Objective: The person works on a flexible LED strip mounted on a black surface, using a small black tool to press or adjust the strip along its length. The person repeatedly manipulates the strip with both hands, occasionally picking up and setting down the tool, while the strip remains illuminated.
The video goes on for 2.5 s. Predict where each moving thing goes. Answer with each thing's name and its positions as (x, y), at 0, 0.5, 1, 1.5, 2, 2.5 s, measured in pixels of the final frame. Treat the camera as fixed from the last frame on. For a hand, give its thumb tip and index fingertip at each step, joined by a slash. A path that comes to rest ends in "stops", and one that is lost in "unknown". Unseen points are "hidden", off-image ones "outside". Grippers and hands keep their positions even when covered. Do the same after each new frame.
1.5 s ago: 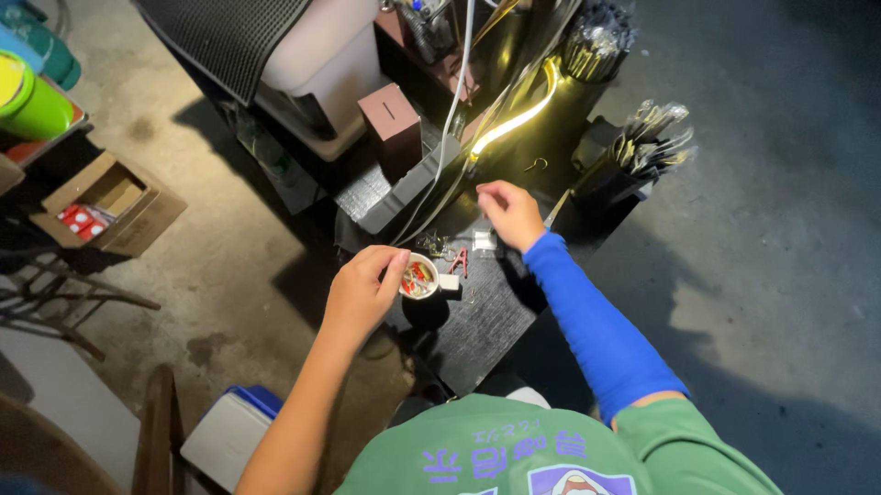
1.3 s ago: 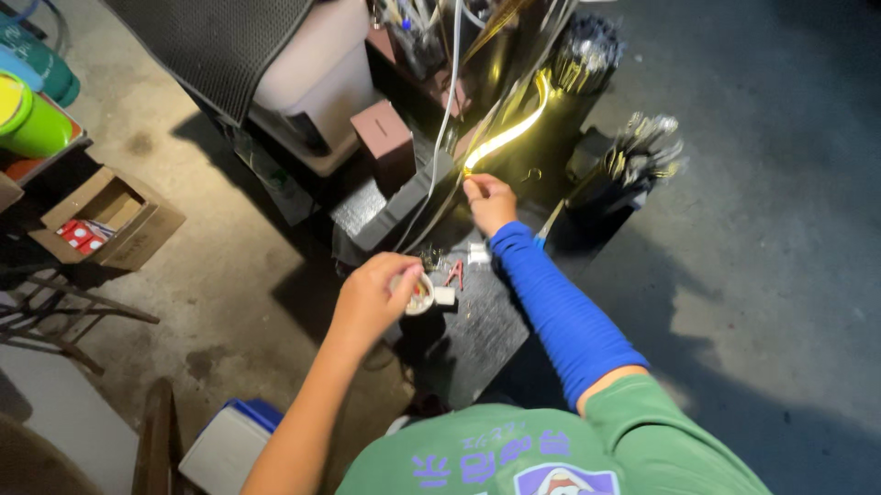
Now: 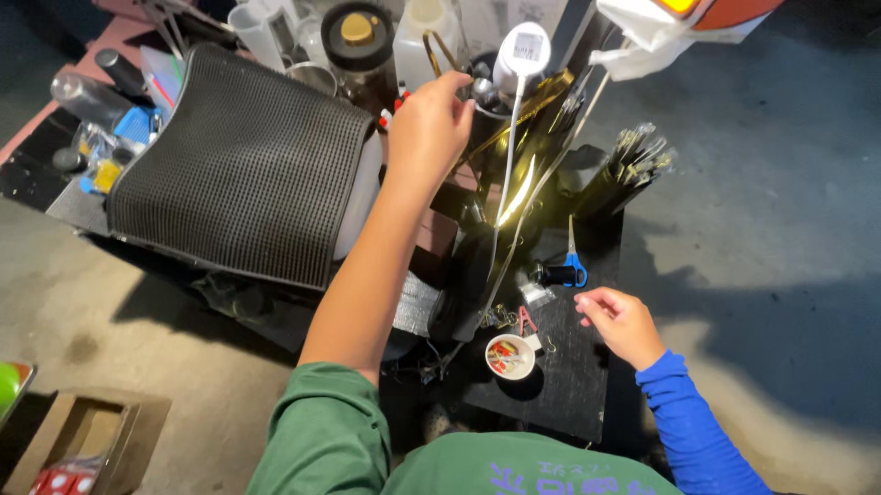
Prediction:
long gray plastic holder: (468, 292) (468, 292) (460, 292) (453, 292) (456, 269) (424, 264)
left hand: (470, 105)/(463, 80) (459, 123)/(450, 93) (487, 253)/(474, 239) (509, 286)/(503, 281) (481, 311)/(467, 296) (421, 301)/(398, 287)
right hand: (583, 302)/(577, 302) (571, 343)/(569, 332) (559, 302)/(550, 290) (483, 248)/(475, 245) (472, 252)/(463, 246) (486, 253)/(476, 256)

